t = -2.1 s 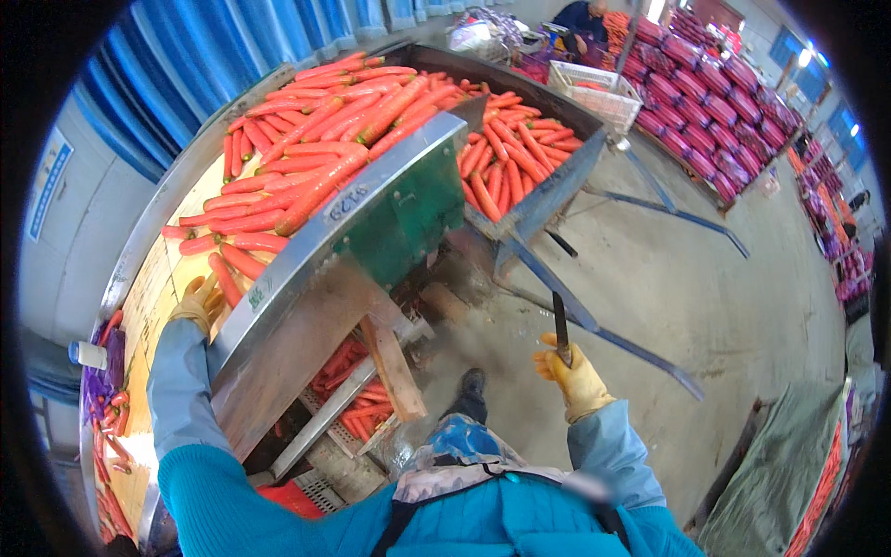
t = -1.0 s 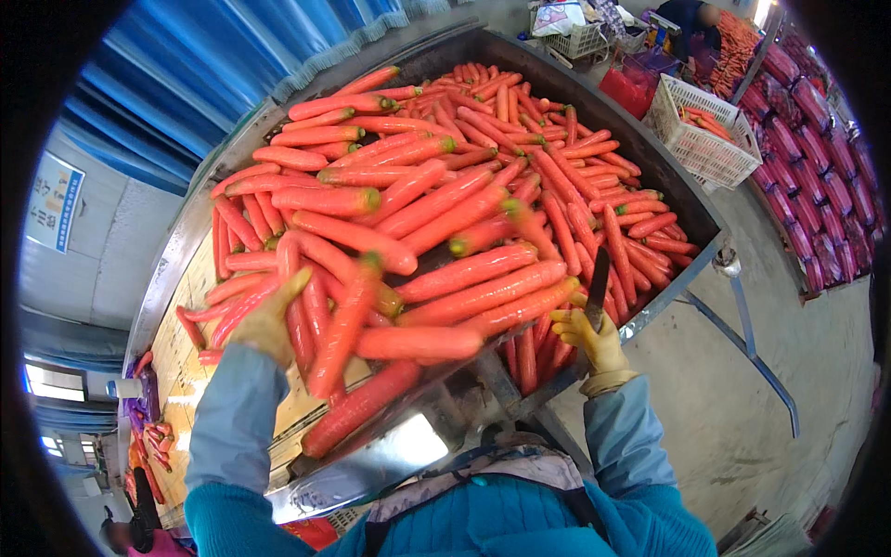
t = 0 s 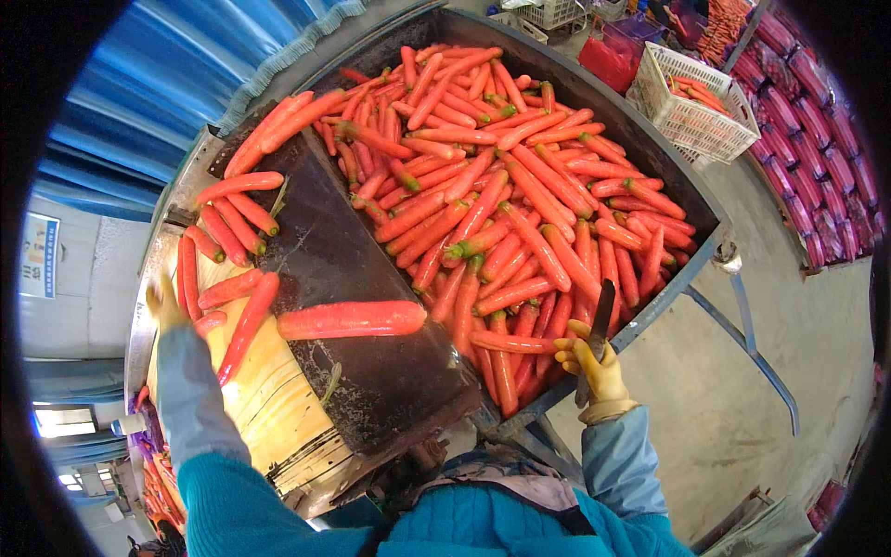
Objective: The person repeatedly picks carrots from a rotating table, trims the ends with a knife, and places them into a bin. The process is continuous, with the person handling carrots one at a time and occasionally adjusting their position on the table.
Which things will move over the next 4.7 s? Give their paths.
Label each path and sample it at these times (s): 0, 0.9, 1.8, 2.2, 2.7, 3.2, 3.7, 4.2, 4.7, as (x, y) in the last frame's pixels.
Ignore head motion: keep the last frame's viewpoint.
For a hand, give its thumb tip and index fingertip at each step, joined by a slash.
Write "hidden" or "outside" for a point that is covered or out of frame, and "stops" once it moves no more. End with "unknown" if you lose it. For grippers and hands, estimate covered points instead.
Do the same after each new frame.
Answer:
dark-bladed knife: (600, 323) (570, 330) (534, 360) (527, 434) (543, 508) (386, 549) (235, 455) (193, 413) (175, 391)
thick blunt carrot: (351, 320) (351, 320) (351, 320) (351, 320) (351, 320) (351, 320) (353, 282) (189, 437) (182, 403)
left hand: (161, 277)/(154, 282) (296, 110)/(275, 103) (198, 346)/(200, 319) (241, 491)/(235, 465) (229, 530)/(223, 517) (238, 536)/(233, 528) (248, 555)/(242, 552) (238, 553)/(228, 548) outside
right hand: (579, 340)/(575, 325) (554, 354)/(549, 342) (522, 386)/(519, 375) (511, 457)/(508, 448) (539, 527)/(530, 514) (406, 548)/(388, 501) (385, 290)/(394, 273) (188, 442)/(191, 401) (188, 407)/(181, 388)

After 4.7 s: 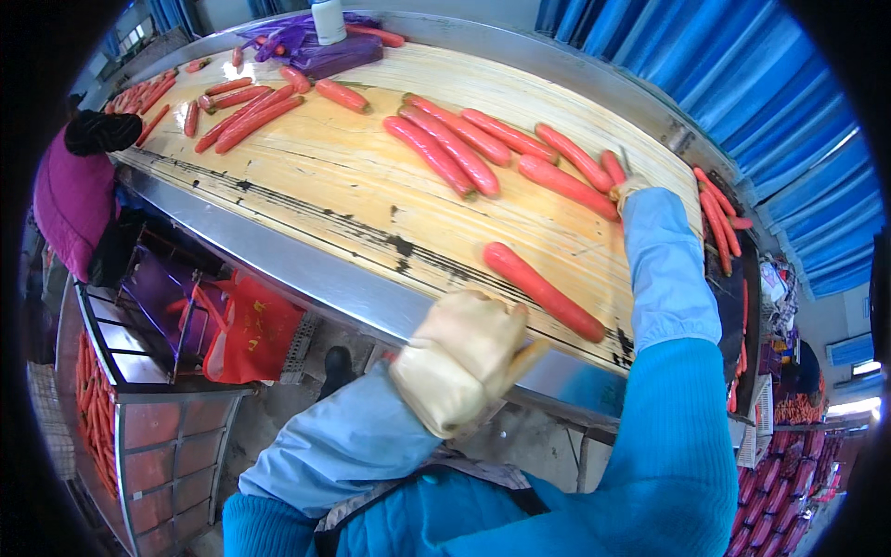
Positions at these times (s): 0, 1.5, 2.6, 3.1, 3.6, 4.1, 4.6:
dark-bladed knife: (625, 163) (481, 138) (369, 66) (204, 96) (240, 106) (182, 156) (259, 110)
thick blunt carrot: (613, 170) (465, 144) (212, 124) (190, 113) (74, 220) hidden hidden
slightly curved carrot: (574, 156) (574, 156) (370, 71) (189, 95) (75, 176) hidden hidden
left hand: (542, 347)/(520, 327) (225, 139)/(244, 147) (204, 97)/(234, 101) (183, 87)/(216, 84) (72, 199)/(83, 193) (104, 139)/(112, 134) (215, 97)/(228, 80)
right hand: (604, 176)/(619, 167) (466, 167)/(492, 151) (366, 79)/(382, 75) (188, 108)/(211, 91) (221, 121)/(236, 132) (172, 168)/(184, 171) (231, 128)/(255, 135)

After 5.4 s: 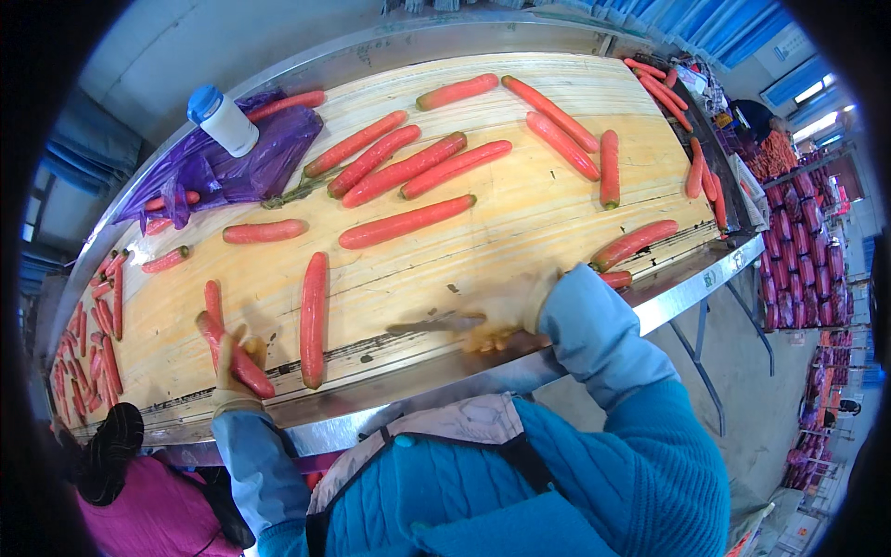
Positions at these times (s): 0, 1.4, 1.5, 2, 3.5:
dark-bladed knife: (436, 324) (447, 197) (457, 210) (317, 252) (256, 342)
short stout carrot: (234, 355) (274, 311) (286, 306) (297, 315) (219, 501)
long red carrot: (406, 221) (442, 212) (444, 211) (340, 288) (209, 468)
left hand: (222, 338)/(239, 327) (248, 295)/(274, 261) (258, 288)/(281, 262) (261, 309)/(294, 265) (198, 532)/(185, 489)
right hand: (465, 348)/(455, 342) (489, 218)/(472, 190) (492, 219)/(479, 190) (349, 278)/(348, 269) (277, 378)/(276, 351)

